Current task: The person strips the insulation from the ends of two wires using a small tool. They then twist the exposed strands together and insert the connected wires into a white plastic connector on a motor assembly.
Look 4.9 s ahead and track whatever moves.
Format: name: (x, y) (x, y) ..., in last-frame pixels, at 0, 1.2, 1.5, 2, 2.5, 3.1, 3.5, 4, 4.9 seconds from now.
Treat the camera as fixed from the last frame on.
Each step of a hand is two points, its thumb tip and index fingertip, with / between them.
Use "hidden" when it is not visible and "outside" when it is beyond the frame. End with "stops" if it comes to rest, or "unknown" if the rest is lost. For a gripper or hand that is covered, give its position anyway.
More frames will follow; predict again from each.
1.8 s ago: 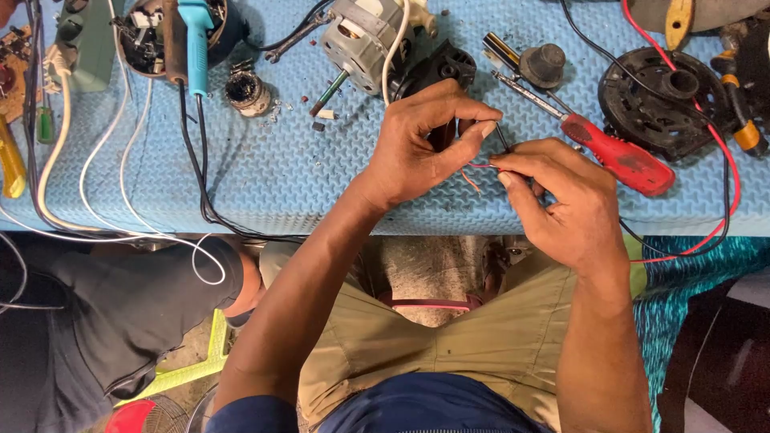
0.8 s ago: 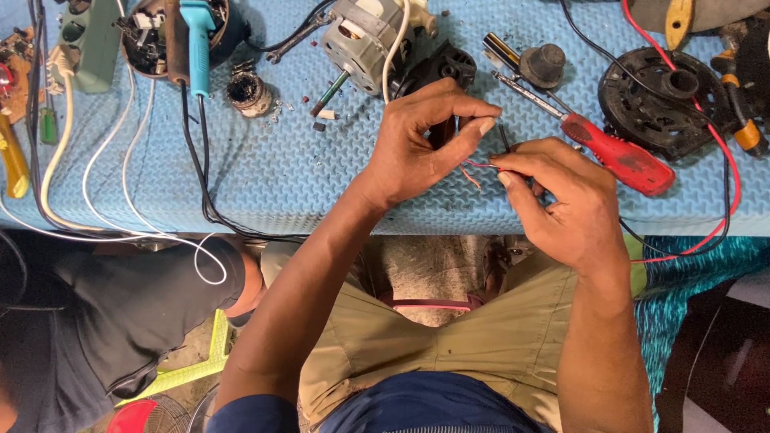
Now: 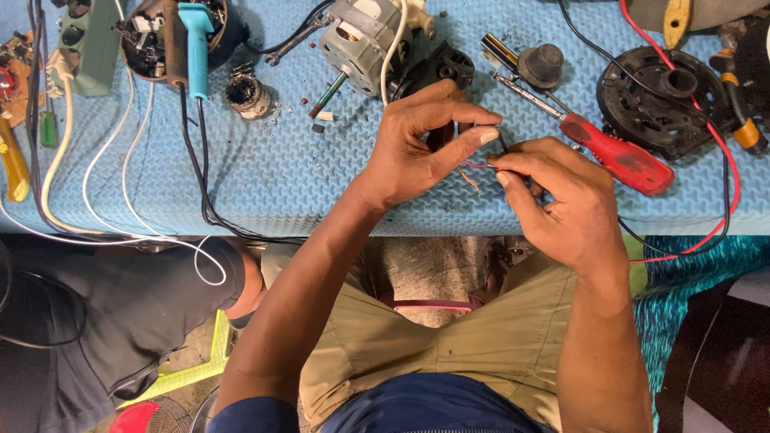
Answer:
red multimeter probe with lead: (529, 183) (524, 183) (516, 176) (526, 178) (531, 178) stops
black multimeter lead: (502, 141) (496, 152) (494, 150) (500, 149) (500, 148) (495, 150) (489, 154) (486, 155) (493, 151)
left hand: (488, 133)/(497, 121) (490, 135)/(487, 137) (484, 135)/(483, 140) (487, 131)/(484, 141) (489, 132)/(485, 138) (484, 132)/(481, 144) (477, 136)/(477, 145) (474, 139)/(473, 148) (477, 135)/(477, 142)

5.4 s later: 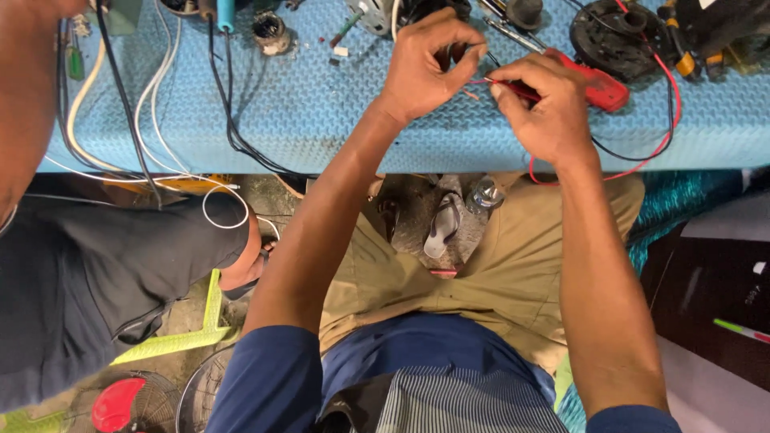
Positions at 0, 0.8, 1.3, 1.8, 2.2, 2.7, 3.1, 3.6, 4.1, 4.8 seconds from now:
white-sleeved motor cable with colored wire ends: (469, 85) (475, 82) (475, 82) (474, 85) (470, 87) (462, 87) (462, 90) (465, 85) (468, 83) (455, 65)

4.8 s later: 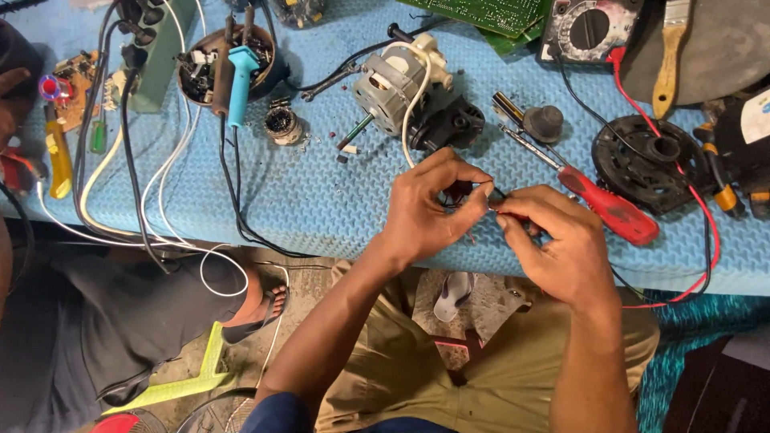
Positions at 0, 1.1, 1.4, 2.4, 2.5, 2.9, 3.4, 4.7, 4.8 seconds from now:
red multimeter probe with lead: (525, 221) (514, 209) (521, 216) (524, 218) (524, 218) (524, 220) (523, 220) stops
white-sleeved motor cable with colored wire ends: (462, 196) (461, 193) (467, 201) (471, 208) stops
left hand: (487, 185)/(489, 182) (464, 189)/(469, 171) (484, 205)/(485, 198) (482, 189)/(491, 174) (482, 189)/(492, 175) (485, 190)/(495, 177) (485, 189)/(495, 179) (488, 187)/(492, 185) (487, 187)/(491, 185)

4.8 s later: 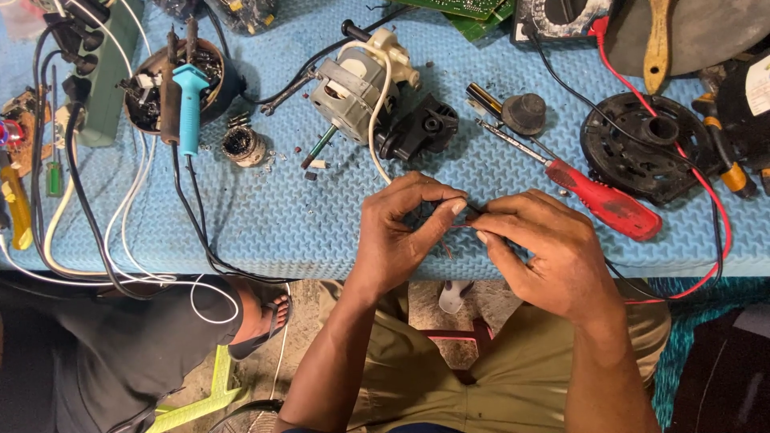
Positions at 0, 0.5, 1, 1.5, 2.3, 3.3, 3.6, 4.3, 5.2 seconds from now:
red multimeter probe with lead: (496, 235) (496, 236) (497, 236) (497, 236) (496, 235) (504, 234) (531, 260) (481, 285) (491, 291)
white-sleeved motor cable with colored wire ends: (448, 229) (449, 229) (448, 231) (448, 231) (449, 231) (442, 232) (430, 234) (436, 246) (440, 242)
right hand: (483, 228)/(467, 220) (482, 227)/(467, 221) (485, 227)/(470, 221) (484, 227)/(469, 222) (485, 228)/(472, 222) (488, 223)/(475, 217) (511, 242)/(517, 226) (465, 272)/(468, 251) (473, 271)/(467, 251)

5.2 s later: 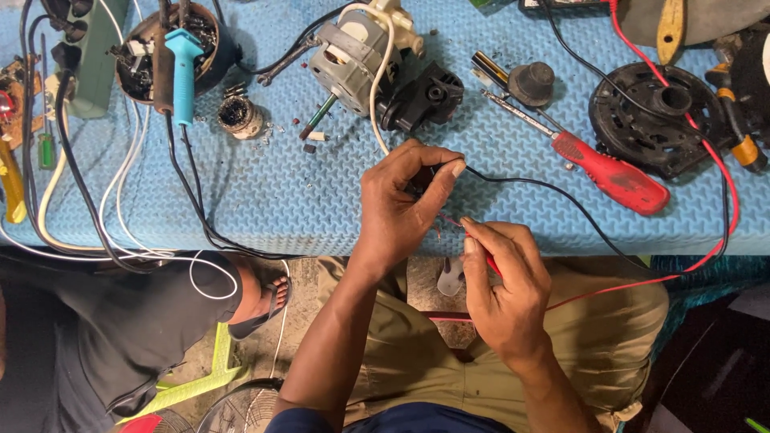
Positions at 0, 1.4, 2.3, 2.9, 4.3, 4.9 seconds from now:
red multimeter probe with lead: (491, 261) (505, 204) (502, 201) (502, 202) (483, 269) (480, 264)
right hand: (473, 242)/(468, 221) (486, 173)/(483, 165) (486, 175)/(481, 164) (486, 175)/(480, 165) (464, 252)/(475, 226) (461, 248)/(466, 225)

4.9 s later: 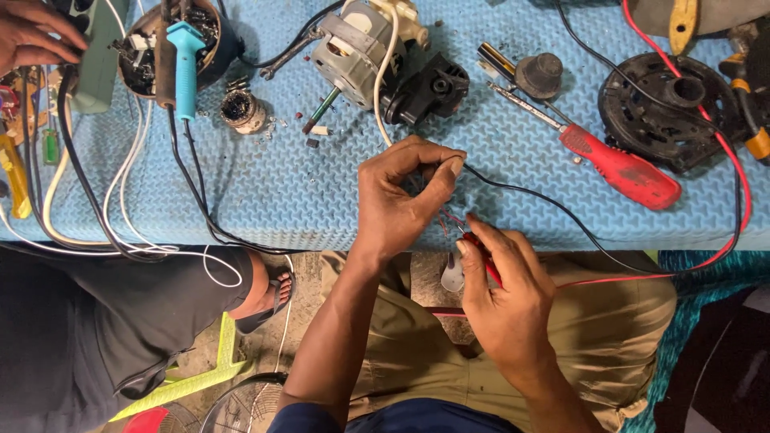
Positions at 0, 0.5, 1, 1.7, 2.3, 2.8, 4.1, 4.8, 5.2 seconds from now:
red multimeter probe with lead: (485, 260) (488, 263) (488, 264) (463, 259) (469, 264) (466, 264) (487, 295) (471, 292) (468, 296)
white-sleeved motor cable with colored wire ends: (444, 213) (445, 212) (444, 214) (442, 214) (444, 215) (440, 215) (431, 189) stops
right hand: (466, 244)/(471, 220) (472, 243)/(465, 229) (472, 242)/(466, 229) (452, 253)/(455, 237) (459, 257)/(448, 236) (456, 259)/(450, 238) (475, 288)/(466, 276) (464, 295)/(449, 283) (470, 303)/(447, 292)

